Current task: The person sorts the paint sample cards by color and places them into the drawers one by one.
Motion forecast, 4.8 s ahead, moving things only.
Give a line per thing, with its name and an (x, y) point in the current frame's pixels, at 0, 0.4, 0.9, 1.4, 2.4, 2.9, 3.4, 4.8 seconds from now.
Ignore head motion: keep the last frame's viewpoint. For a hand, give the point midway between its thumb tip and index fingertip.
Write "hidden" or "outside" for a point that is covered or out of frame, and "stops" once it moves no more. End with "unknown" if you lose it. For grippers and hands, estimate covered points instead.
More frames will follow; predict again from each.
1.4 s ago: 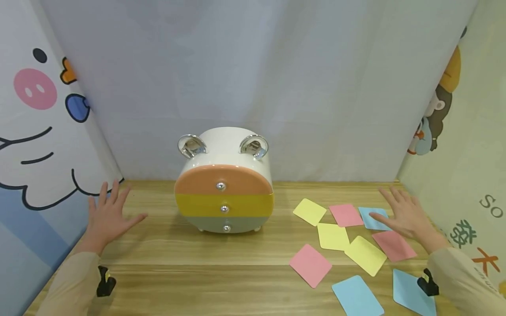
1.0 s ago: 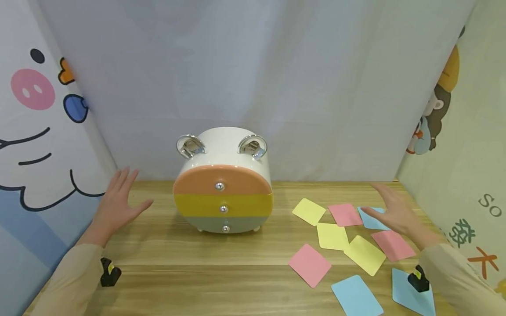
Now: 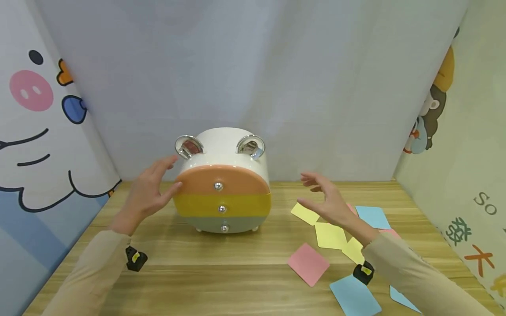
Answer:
orange drawer: (221, 182) (221, 182) (221, 182) (221, 182) (219, 180) (219, 181) (219, 187) (216, 211)
right hand: (294, 186) (259, 183) (233, 186) (221, 186) (216, 186) (217, 187) (217, 192) (212, 223)

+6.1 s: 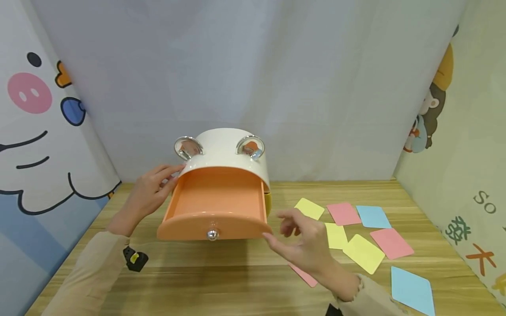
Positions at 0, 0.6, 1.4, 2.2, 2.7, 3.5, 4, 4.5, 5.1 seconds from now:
pink paint sample card: (304, 275) (304, 275) (307, 262) (308, 222) (286, 193) (236, 196) (234, 207) stops
right hand: (267, 223) (304, 249) (307, 261) (309, 222) (289, 197) (245, 199) (254, 196) (304, 195) (363, 217)

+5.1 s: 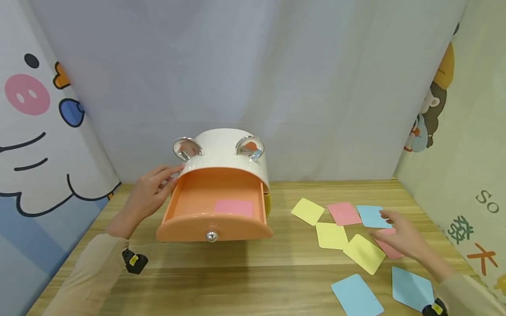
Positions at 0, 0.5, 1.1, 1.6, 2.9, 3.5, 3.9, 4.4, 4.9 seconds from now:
pink paint sample card: (387, 245) (390, 240) (389, 239) (380, 232) (272, 185) (209, 191) (195, 198) (198, 206) (198, 206)
right hand: (364, 217) (379, 240) (380, 239) (370, 229) (271, 191) (214, 196) (198, 193) (232, 181) (317, 185)

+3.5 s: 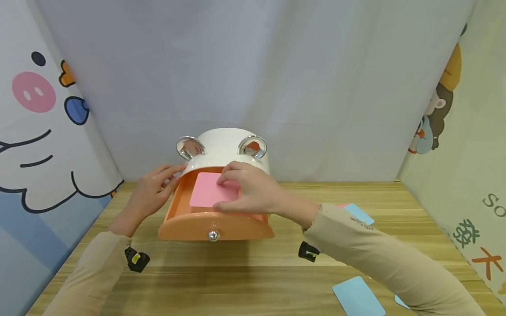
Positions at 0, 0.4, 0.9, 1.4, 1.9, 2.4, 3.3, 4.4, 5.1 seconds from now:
pink paint sample card: (212, 190) (198, 197) (200, 205) stops
blue paint sample card: (359, 214) (359, 214) (359, 214) (359, 214) (359, 214) (350, 217) (351, 217) (366, 221) (367, 223)
right hand: (217, 195) (200, 192) (234, 181) (320, 186) (326, 203) (328, 205) (336, 208) (353, 211) (337, 214)

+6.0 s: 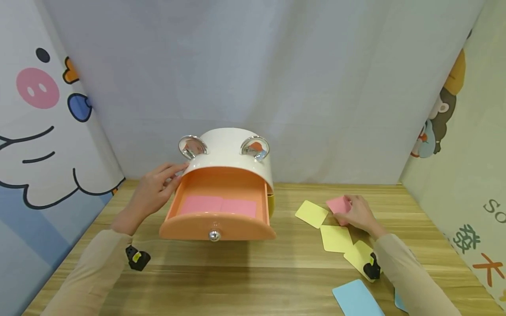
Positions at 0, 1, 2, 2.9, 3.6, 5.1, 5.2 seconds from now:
orange drawer: (217, 218) (217, 218) (217, 218) (217, 218) (217, 218) (219, 209) (219, 205)
pink paint sample card: (339, 207) (325, 196) (261, 191) (230, 199) stops
right hand: (332, 201) (315, 193) (257, 194) (225, 192) (228, 221) (216, 222) (216, 219)

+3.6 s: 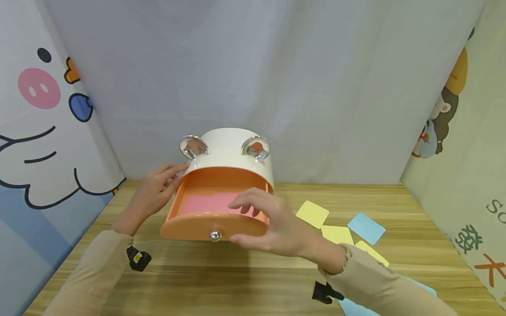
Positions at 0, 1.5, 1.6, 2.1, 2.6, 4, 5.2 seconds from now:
orange drawer: (217, 218) (220, 209) (220, 206) (220, 194) (222, 185) stops
yellow drawer: (272, 206) (272, 206) (272, 206) (272, 206) (272, 206) (222, 208) (221, 213)
right hand: (229, 221) (217, 222) (217, 219) (218, 204) (220, 192) (225, 210) (224, 217)

